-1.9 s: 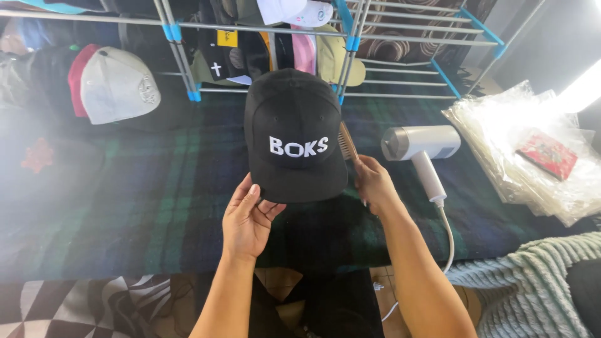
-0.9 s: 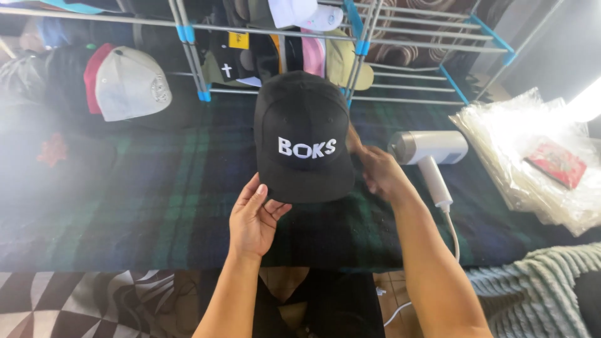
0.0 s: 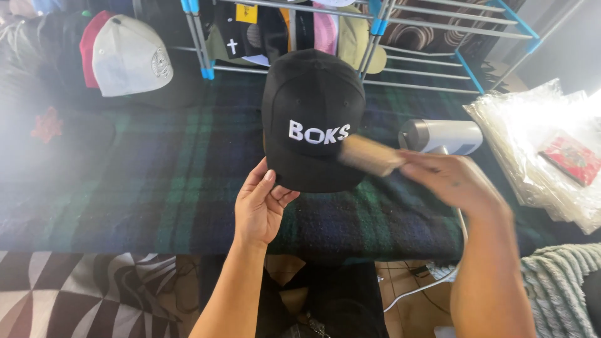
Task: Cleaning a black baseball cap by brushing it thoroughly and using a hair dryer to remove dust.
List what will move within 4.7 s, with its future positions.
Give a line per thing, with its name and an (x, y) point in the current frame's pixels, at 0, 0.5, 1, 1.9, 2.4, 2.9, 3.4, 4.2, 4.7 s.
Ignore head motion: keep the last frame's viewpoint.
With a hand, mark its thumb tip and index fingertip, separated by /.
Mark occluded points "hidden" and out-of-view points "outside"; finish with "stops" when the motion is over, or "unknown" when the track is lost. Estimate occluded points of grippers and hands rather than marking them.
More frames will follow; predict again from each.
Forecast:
black BOKS baseball cap: (313, 120) (313, 120) (315, 121) (316, 115) (315, 108) (315, 113) (357, 75) (323, 117) (333, 100)
wooden bristle brush: (383, 159) (370, 183) (421, 146) (418, 193) stops
left hand: (270, 173)/(273, 156) (262, 173)/(267, 159) (266, 176)/(269, 160) (285, 165)/(280, 152) (282, 156)/(279, 144) (269, 135)/(265, 123) (253, 104)/(218, 75) (275, 11)/outside (283, 61)/(278, 27)
right hand: (406, 168)/(398, 156) (396, 196)/(390, 179) (437, 161)/(433, 151) (359, 142)/(356, 137) (364, 135)/(361, 134) (354, 131)/(356, 118) (417, 94)/(423, 81) (472, 94)/(484, 41) (372, 60)/(385, 40)

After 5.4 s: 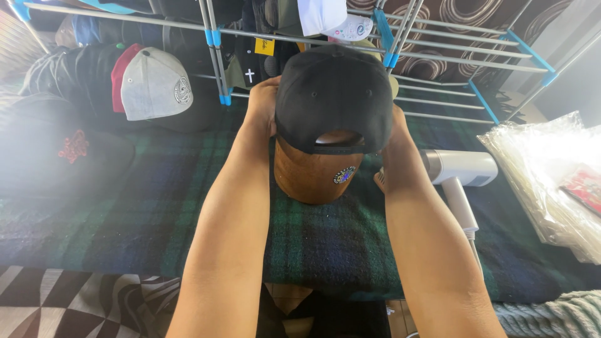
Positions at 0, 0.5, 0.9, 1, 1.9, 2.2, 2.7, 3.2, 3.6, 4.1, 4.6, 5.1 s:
black BOKS baseball cap: (333, 99) (336, 92) (338, 100) (339, 103) (333, 120) (336, 132) (328, 141) (327, 149) (325, 153) (324, 157) stops
wooden bristle brush: (380, 179) (380, 179) (380, 179) (380, 179) (380, 179) (380, 179) (380, 179) (380, 179) (380, 179) (380, 179) (395, 203) (376, 141)
left hand: (285, 82)/(291, 77) (274, 98)/(278, 93) (266, 108)/(274, 95) (264, 109)/(273, 95) (261, 106)/(277, 107) (266, 109)/(271, 111) (274, 144)/(280, 125) (283, 139)/(269, 115) (301, 169)/(270, 133) (313, 185)/(271, 144) (278, 209)/(244, 179) (265, 208)/(251, 188)
right hand: (367, 92)/(362, 87) (353, 129)/(347, 125) (367, 141)/(360, 139) (368, 144)/(361, 142) (388, 137)/(379, 135) (392, 135)/(385, 131) (374, 128)/(366, 120) (380, 140)/(377, 120) (375, 162)/(382, 133) (371, 169)/(385, 135) (413, 217)/(411, 210) (423, 162)/(427, 128)

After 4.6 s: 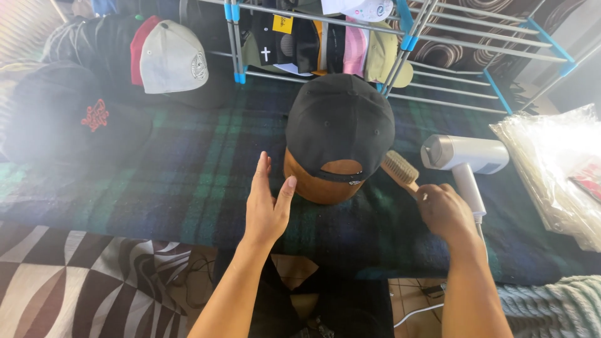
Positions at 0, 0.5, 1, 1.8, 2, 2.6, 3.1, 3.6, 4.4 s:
wooden bristle brush: (408, 180) (416, 99) (363, 131) (311, 156) (325, 130) (298, 168) (311, 134) (307, 145) (364, 103)
left hand: (295, 181)/(262, 152) (282, 180)/(268, 161) (278, 181)/(273, 166) (297, 193)/(291, 174) (304, 166)/(297, 140) (296, 190)/(286, 171) (295, 163)/(282, 134) (305, 170)/(293, 143) (329, 117)/(330, 115)
right hand: (422, 199)/(419, 192) (442, 137)/(448, 105) (385, 174)/(380, 137) (324, 228)/(312, 196) (354, 219)/(350, 203) (402, 146)/(400, 142) (397, 141)/(385, 128) (395, 143)/(381, 135) (397, 140)/(386, 135)

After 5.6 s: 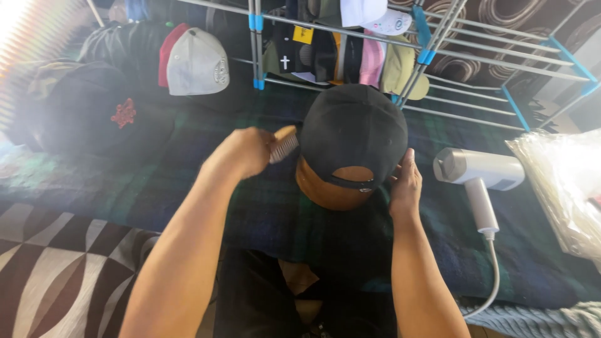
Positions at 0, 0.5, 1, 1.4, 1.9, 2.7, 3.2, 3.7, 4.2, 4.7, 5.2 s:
wooden bristle brush: (280, 146) (287, 150) (304, 152) (287, 174) (322, 90) (285, 192) (377, 132) (436, 166) (392, 191) (406, 106) (423, 135)
left hand: (265, 145)/(270, 144) (284, 165)/(280, 150) (305, 174)/(295, 148) (285, 191)/(280, 174) (307, 98)/(315, 97) (303, 207)/(264, 184) (328, 168)/(307, 139) (320, 170)/(303, 142) stops
right hand: (412, 153)/(395, 150) (412, 155)/(392, 153) (414, 152)/(396, 149) (414, 151)/(398, 147) (419, 152)/(400, 152) (340, 236)/(339, 206) (396, 176)/(399, 146) (433, 196)/(439, 182) (379, 223)/(396, 199) (426, 129)/(422, 116) (432, 164)/(433, 148)

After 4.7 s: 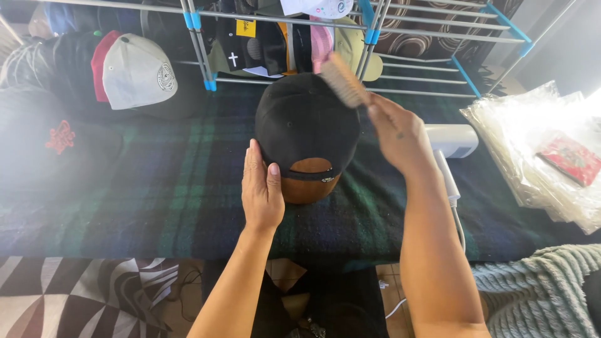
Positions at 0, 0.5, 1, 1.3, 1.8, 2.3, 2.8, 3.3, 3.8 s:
wooden bristle brush: (352, 89) (372, 116) (362, 166) (365, 167) (361, 93) (363, 134) (379, 135) (333, 150) (354, 197)
right hand: (373, 109)/(369, 98) (384, 143)/(383, 127) (365, 187)/(373, 170) (366, 193)/(376, 174) (386, 109)/(381, 100) (371, 143)/(365, 133) (387, 162)/(390, 141) (332, 193)/(341, 165) (349, 216)/(363, 194)

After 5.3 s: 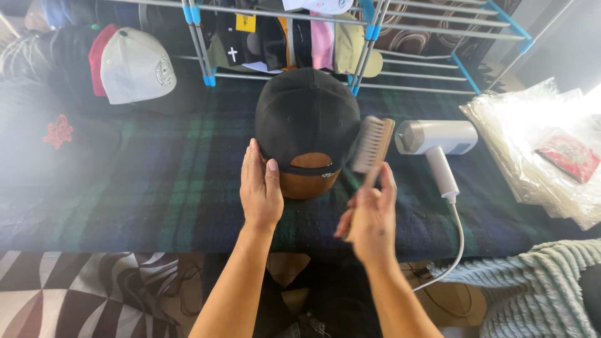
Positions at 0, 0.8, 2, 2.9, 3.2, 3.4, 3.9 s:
wooden bristle brush: (371, 158) (344, 88) (378, 122) (298, 198) (394, 178) (322, 191) (397, 162)
left hand: (273, 163)/(255, 143) (272, 164)/(255, 143) (270, 163)/(254, 143) (249, 158)/(253, 143) (248, 156)/(250, 140) (245, 156)/(252, 142) (223, 159)/(243, 144)
right hand: (366, 188)/(385, 165) (371, 103)/(367, 79) (385, 139)/(386, 122) (316, 219)/(311, 204) (405, 199)/(408, 182) (347, 204)/(339, 196) (399, 186)/(411, 166)

